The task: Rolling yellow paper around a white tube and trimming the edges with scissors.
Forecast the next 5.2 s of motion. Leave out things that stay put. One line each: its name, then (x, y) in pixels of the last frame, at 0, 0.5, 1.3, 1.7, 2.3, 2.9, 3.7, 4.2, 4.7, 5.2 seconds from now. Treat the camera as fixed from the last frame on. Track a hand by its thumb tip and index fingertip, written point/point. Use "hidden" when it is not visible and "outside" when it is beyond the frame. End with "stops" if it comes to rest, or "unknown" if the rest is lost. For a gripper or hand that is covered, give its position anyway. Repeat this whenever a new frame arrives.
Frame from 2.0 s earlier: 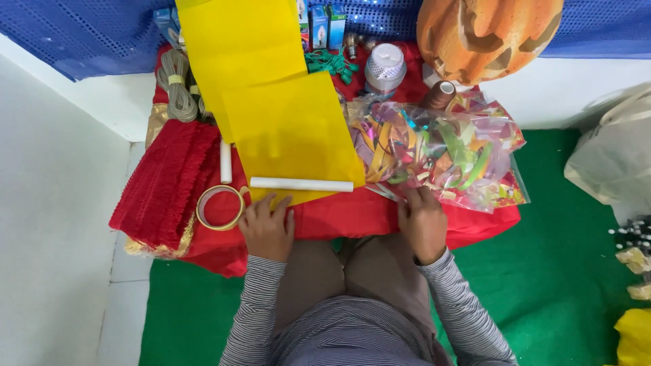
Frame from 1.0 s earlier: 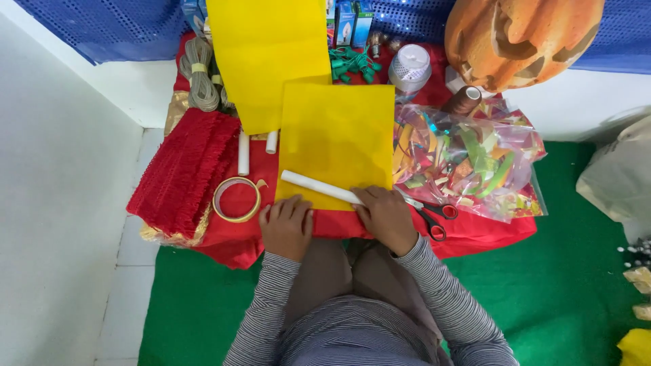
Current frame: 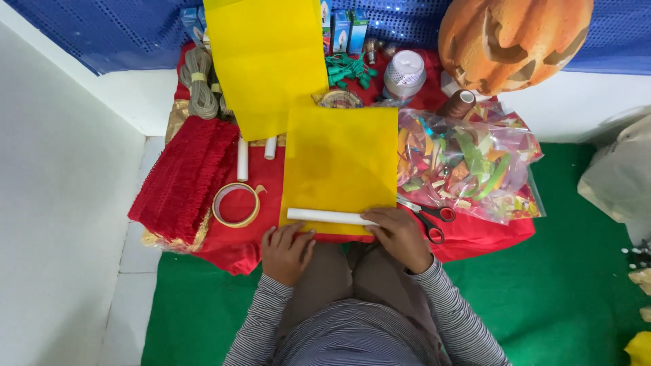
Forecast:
left hand: (313, 241)/(310, 233) (295, 238)/(290, 223) (294, 232)/(287, 225) (279, 235)/(273, 223) (278, 233)/(277, 226) (282, 223)/(278, 222) (312, 232)/(310, 226) (314, 235)/(311, 230) (316, 230)/(314, 230) (287, 223)/(289, 214)
right hand: (367, 225)/(360, 217) (371, 225)/(361, 216) (368, 242)/(368, 203) (379, 229)/(378, 209) (380, 223)/(379, 211) stops

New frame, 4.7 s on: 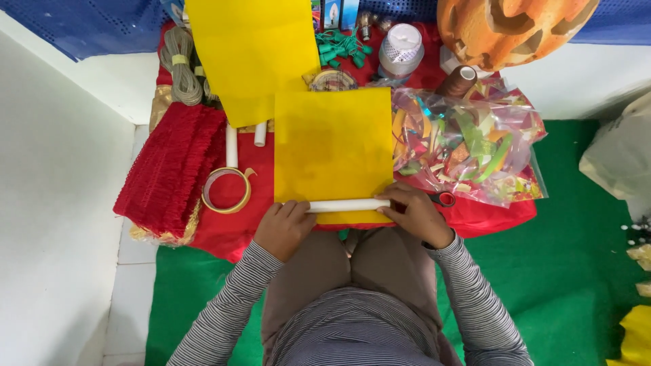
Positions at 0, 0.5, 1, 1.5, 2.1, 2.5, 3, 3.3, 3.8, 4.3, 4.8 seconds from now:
left hand: (312, 219)/(310, 219) (282, 212)/(283, 203) (315, 209)/(316, 206) (317, 207)/(315, 206) (317, 208)/(315, 206) (327, 214)/(318, 203) (322, 199)/(318, 199) (320, 201)/(317, 201) (318, 200)/(315, 199) (314, 196)/(311, 196) (341, 231)/(344, 211)
right hand: (378, 209)/(374, 198) (380, 210)/(376, 198) (380, 210)/(375, 198) (357, 229)/(358, 216) (357, 211)/(359, 209) (357, 207)/(361, 207) (360, 203)/(362, 191) (341, 213)/(339, 204) (339, 207)/(341, 205) stops

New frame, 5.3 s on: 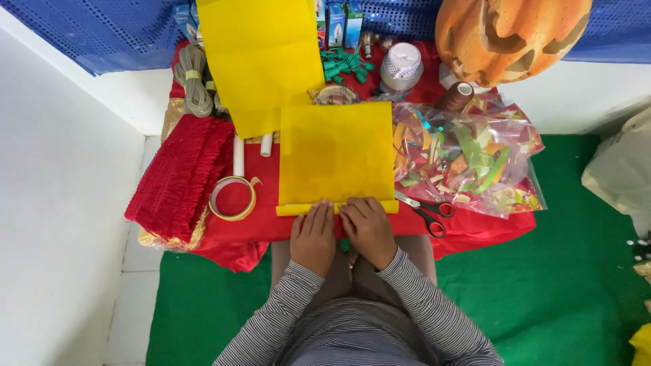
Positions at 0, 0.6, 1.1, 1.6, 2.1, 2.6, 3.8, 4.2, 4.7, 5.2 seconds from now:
small piece of masking tape: (436, 180) (436, 180) (436, 180) (436, 180) (435, 178) (439, 176) (354, 195) (354, 197) (360, 196) (389, 181)
left hand: (331, 224)/(333, 206) (328, 211)/(330, 208) (329, 209)/(328, 206) (330, 211)/(329, 208) (334, 212)/(332, 207) (335, 210)/(333, 207) (332, 210)/(330, 208) (334, 211)/(330, 210) (338, 207)/(328, 209) (339, 208)/(335, 205)
right hand: (340, 212)/(341, 209) (342, 214)/(340, 205) (341, 212)/(339, 204) (440, 181)/(439, 168) (440, 178)/(440, 174) (443, 180)/(444, 174) (350, 209)/(358, 190) (350, 208)/(357, 194) (355, 208)/(362, 191) (385, 190)/(396, 177)

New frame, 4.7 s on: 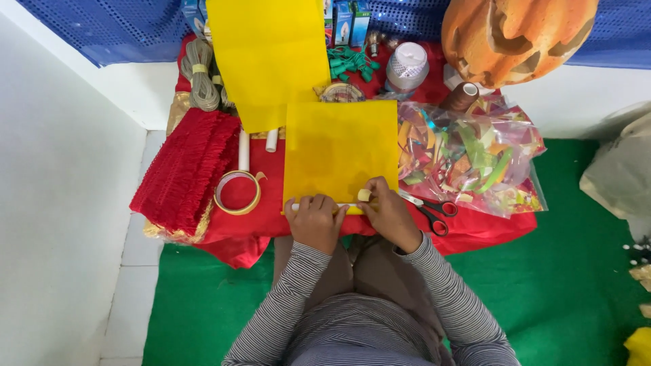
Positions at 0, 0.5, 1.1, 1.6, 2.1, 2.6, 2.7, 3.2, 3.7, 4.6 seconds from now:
small piece of masking tape: (364, 194) (394, 180) (391, 201) (384, 195) (384, 194) (362, 183) (360, 187) (360, 187) (364, 186) (401, 178)
left hand: (342, 205)/(332, 207) (343, 206)/(339, 203) (343, 205)/(338, 205) (342, 205)/(338, 204) (345, 207)/(344, 202) (347, 204)/(348, 201) (346, 205)/(348, 202) (345, 205)/(349, 201) (363, 205)/(361, 203) (361, 205)/(369, 210)
right hand: (359, 206)/(366, 189) (389, 189)/(400, 176) (393, 199)/(395, 195) (391, 208)/(387, 190) (386, 206)/(387, 190) (368, 211)/(368, 182) (367, 211)/(367, 186) (367, 210)/(366, 186) (369, 211)/(369, 186) (404, 196)/(408, 176)

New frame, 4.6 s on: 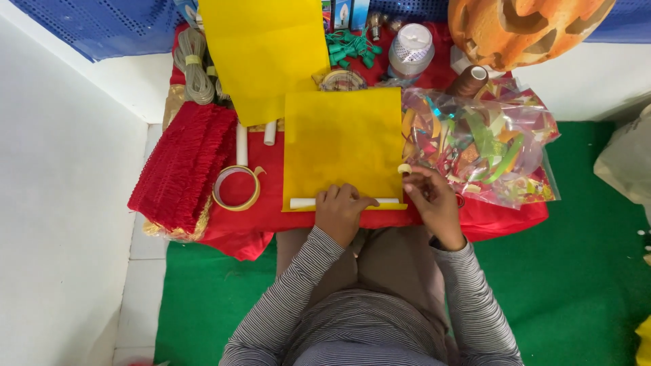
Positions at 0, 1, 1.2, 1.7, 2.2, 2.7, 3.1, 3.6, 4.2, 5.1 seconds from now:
small piece of masking tape: (404, 169) (396, 195) (391, 198) stops
right hand: (407, 187)/(411, 167) (401, 199)/(399, 188) (399, 202)/(397, 194) (396, 207)/(398, 200) (395, 203)/(397, 198) (394, 203)/(396, 198) (395, 203)/(397, 199) (392, 206)/(397, 199) (410, 186)/(413, 173) (388, 224)/(388, 204)

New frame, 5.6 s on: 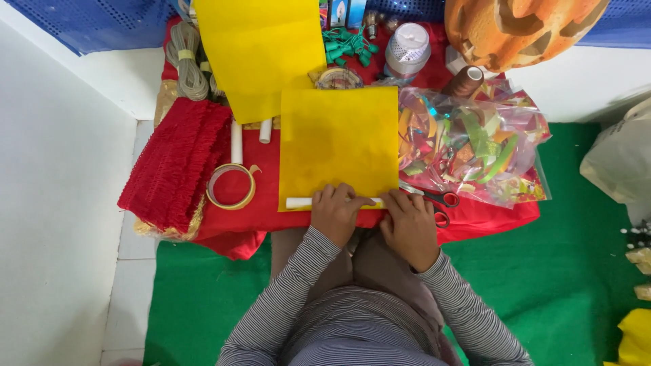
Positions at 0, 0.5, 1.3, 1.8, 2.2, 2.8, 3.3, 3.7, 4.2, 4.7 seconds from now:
small piece of masking tape: (466, 187) (466, 187) (466, 187) (466, 187) (466, 187) (466, 187) (467, 187) (392, 184) (351, 175) (350, 177)
left hand: (362, 197)/(368, 201) (360, 197)/(368, 200) (345, 198)/(344, 195) (343, 197)/(342, 196) (344, 196)/(343, 196) (344, 196)/(343, 196) (345, 198)/(343, 199) (345, 198)/(341, 198) (344, 201)/(343, 201) (322, 179)/(323, 183)
right hand: (387, 218)/(382, 196) (383, 202)/(381, 196) (380, 210)/(380, 197) (380, 210)/(381, 197) (445, 187)/(452, 174) (453, 180)/(460, 175) (458, 174)/(463, 171) (386, 197)/(398, 179) (353, 206)/(357, 174) (354, 206)/(356, 178)

